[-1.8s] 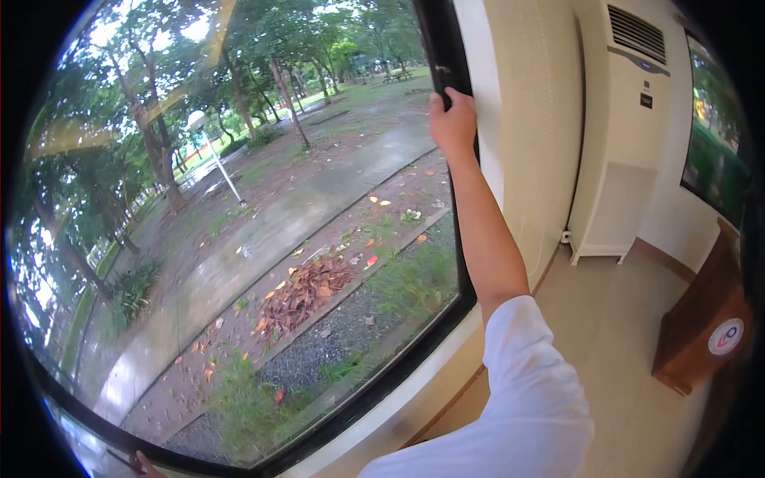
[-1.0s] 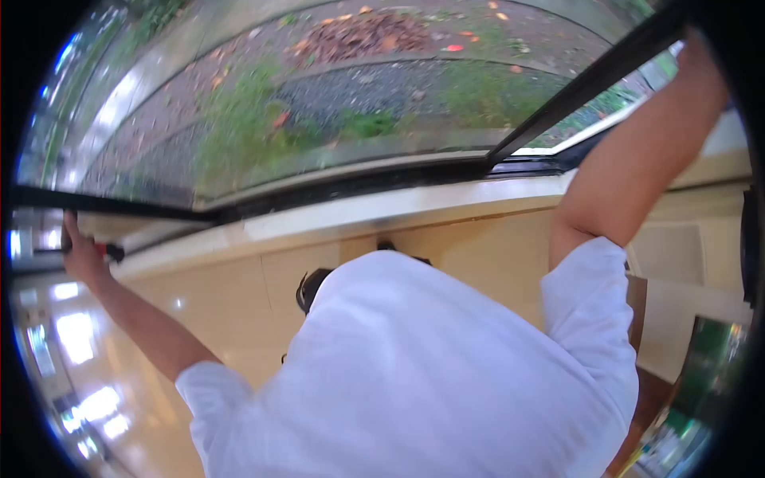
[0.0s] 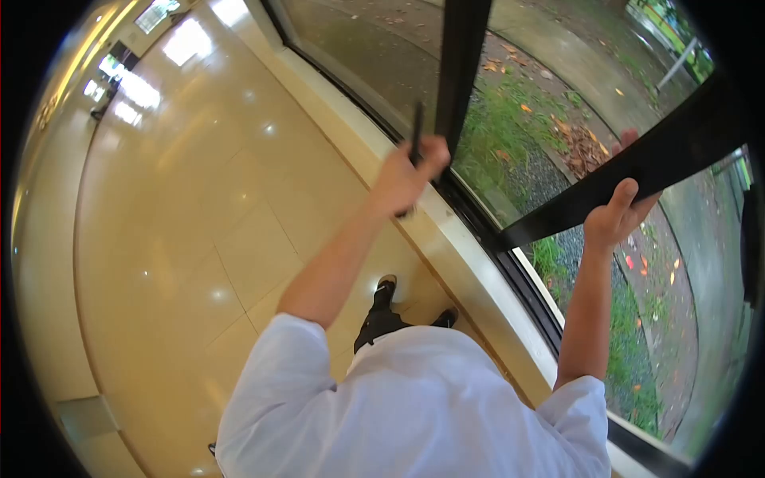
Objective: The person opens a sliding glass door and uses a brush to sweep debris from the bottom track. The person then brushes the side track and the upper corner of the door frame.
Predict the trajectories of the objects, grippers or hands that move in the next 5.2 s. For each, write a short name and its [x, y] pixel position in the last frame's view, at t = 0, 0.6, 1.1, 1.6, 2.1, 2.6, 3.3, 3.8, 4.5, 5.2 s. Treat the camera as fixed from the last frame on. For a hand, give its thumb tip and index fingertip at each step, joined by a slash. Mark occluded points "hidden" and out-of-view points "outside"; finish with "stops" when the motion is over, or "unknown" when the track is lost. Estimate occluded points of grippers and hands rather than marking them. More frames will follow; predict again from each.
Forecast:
black brush with red collar: [412, 158] [412, 248] [397, 232] [349, 186] [273, 123] [255, 55] [261, 44] [272, 49] [266, 44] [274, 41]
black-framed sliding glass panel: [562, 96] [456, 59] [432, 78] [354, 17] stops
left hand: [445, 149]/[434, 147] [428, 243]/[423, 245] [398, 233]/[400, 240] [353, 187]/[351, 188] [274, 120]/[278, 124] [257, 53]/[257, 53] [263, 42]/[263, 41] [275, 47]/[276, 46] [272, 41]/[272, 42] [277, 40]/[275, 40]
right hand: [635, 177]/[657, 146] [506, 57]/[538, 29] [505, 53]/[511, 36] [512, 104]/[545, 98] [283, 122]/[280, 118] [283, 71]/[283, 60] [285, 69]/[291, 67] [284, 71]/[290, 65] [285, 78]/[295, 70] [286, 84]/[295, 75]

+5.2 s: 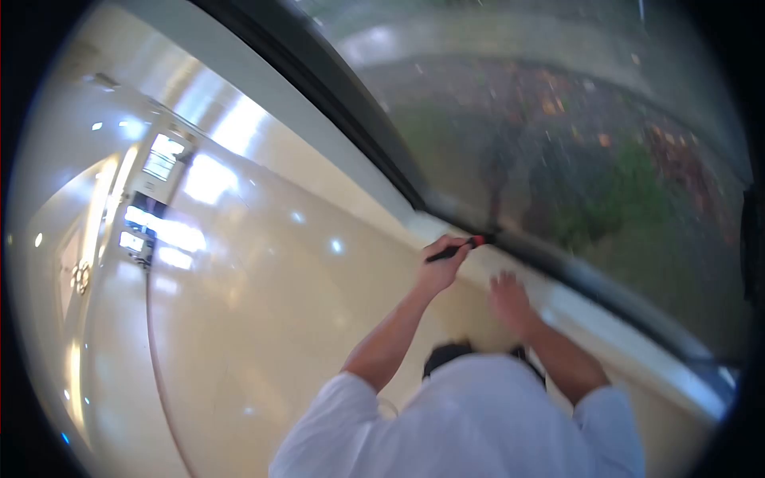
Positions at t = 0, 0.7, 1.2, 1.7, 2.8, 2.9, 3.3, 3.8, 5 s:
black brush with red collar: [460, 247] [231, 90] [280, 94] hidden [369, 205] [423, 241] [414, 247] [422, 232] [428, 234]
left hand: [466, 245]/[462, 245] [229, 78]/[231, 73] [283, 95]/[275, 81] unknown
right hand: [489, 300]/[494, 280] [327, 107]/[311, 85] [321, 106]/[303, 76] [289, 90]/[269, 55] [449, 230]/[448, 216] [451, 233]/[448, 219] [459, 238]/[459, 227] [469, 248]/[469, 236] [548, 287]/[551, 281]

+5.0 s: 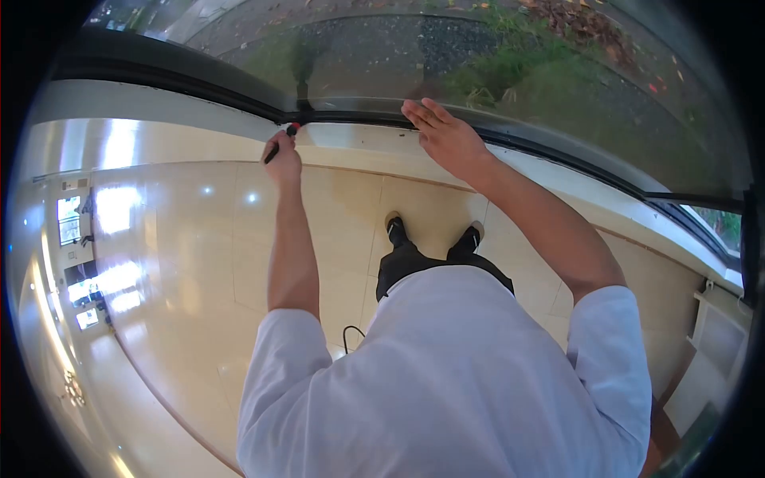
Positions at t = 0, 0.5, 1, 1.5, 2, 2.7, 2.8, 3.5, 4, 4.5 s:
black brush with red collar: [282, 140] [343, 141] [424, 197] [299, 153] [310, 150] [336, 172] [294, 159] [349, 145] [469, 154] [470, 160]
left hand: [297, 127]/[306, 131] [338, 138]/[343, 137] [399, 179]/[399, 175] [308, 150]/[311, 151] [293, 148]/[297, 140] [331, 169]/[334, 157] [296, 158]/[296, 148] [359, 133]/[361, 131] [456, 139]/[457, 142] [477, 146]/[482, 147]
right hand: [435, 141]/[437, 134] [449, 147]/[451, 139] [444, 143]/[438, 131] [370, 142]/[357, 124] [338, 140]/[330, 129] [364, 155]/[347, 136] [378, 152]/[364, 135] [541, 159]/[535, 147] [556, 163]/[555, 157] [558, 162]/[557, 154]

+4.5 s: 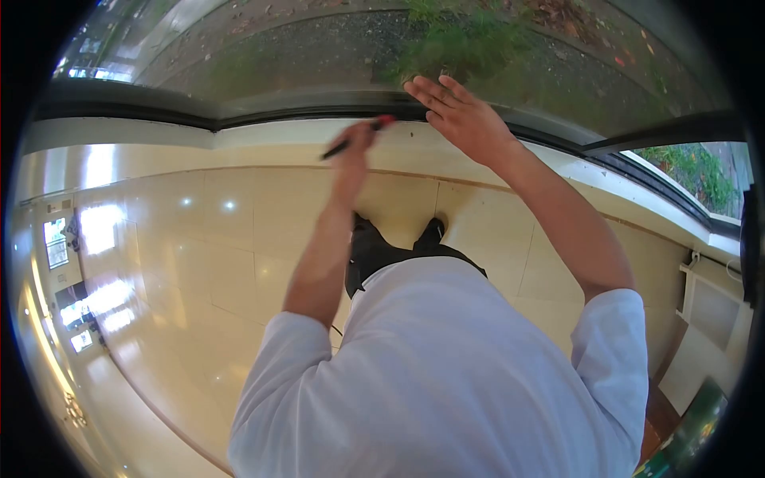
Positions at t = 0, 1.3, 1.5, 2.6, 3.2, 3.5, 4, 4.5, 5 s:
black brush with red collar: [360, 136] [342, 154] [477, 179] [296, 152] [450, 136] [485, 142] [533, 168] [558, 183] [581, 196]
left hand: [364, 122]/[372, 123] [387, 145]/[388, 137] [465, 175]/[468, 163] [298, 143]/[304, 140] [456, 129]/[460, 128] [483, 132]/[478, 131] [535, 154]/[539, 156] [563, 180]/[559, 173] [581, 189]/[582, 186]
right hand: [446, 122]/[445, 114] [480, 125]/[456, 112] [486, 125]/[458, 113] [497, 130]/[482, 112] [563, 143]/[554, 132] [564, 142]/[560, 134] [579, 154]/[574, 145] [593, 158]/[589, 150] [618, 169]/[615, 159]

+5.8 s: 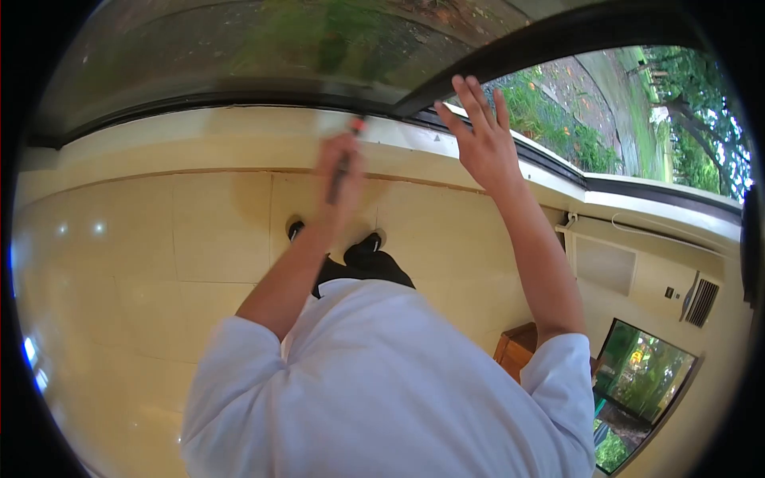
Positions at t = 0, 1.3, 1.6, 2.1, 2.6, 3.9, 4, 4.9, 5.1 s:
black brush with red collar: [345, 155] [451, 162] [442, 138] [482, 154] [463, 151] [439, 134] [463, 145] [449, 130] [453, 127]
black-framed sliding glass panel: [257, 48] [257, 48] [257, 48] [257, 48] [257, 48] [257, 48] [257, 48] outside outside
left hand: [354, 145]/[353, 139] [459, 152]/[454, 152] [453, 128]/[446, 122] [484, 144]/[481, 139] [475, 145]/[472, 139] [444, 124]/[441, 122] [466, 139]/[465, 138] [454, 135]/[449, 126] [457, 131]/[455, 120]
right hand: [466, 127]/[442, 102] [524, 109]/[517, 89] [491, 118]/[481, 105] [490, 173]/[491, 153] [505, 190]/[518, 166] [494, 180]/[504, 152] [498, 171]/[506, 146] [531, 44]/[513, 19] [530, 46]/[509, 24]

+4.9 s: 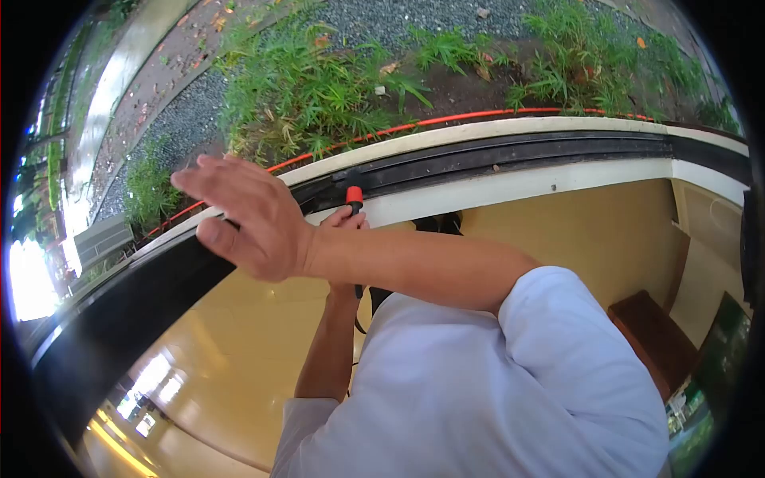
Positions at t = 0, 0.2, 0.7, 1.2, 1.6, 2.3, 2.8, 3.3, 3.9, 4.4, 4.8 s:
black brush with red collar: [356, 219] [355, 217] [485, 206] [507, 204] [495, 183] [438, 192] [380, 179] [532, 164] [441, 190] [529, 240] [523, 231]
black-framed sliding glass panel: [126, 311] [135, 282] [179, 299] stops
left hand: [365, 222]/[357, 211] [366, 216]/[358, 203] [497, 192]/[497, 188] [515, 178]/[507, 177] [528, 166]/[519, 166] [467, 159]/[460, 162] [392, 169]/[393, 181] [535, 152]/[529, 152] [468, 167]/[461, 166] [537, 227]/[533, 227] [538, 211]/[530, 211]
right hand: [198, 230]/[184, 172] [200, 237]/[191, 184] [516, 203]/[508, 149] [568, 190]/[573, 141] [574, 188]/[581, 140] [596, 182]/[617, 135] [593, 192]/[610, 144] [571, 198]/[581, 147] [564, 205]/[581, 152] [587, 210]/[602, 161] [613, 209]/[627, 167]

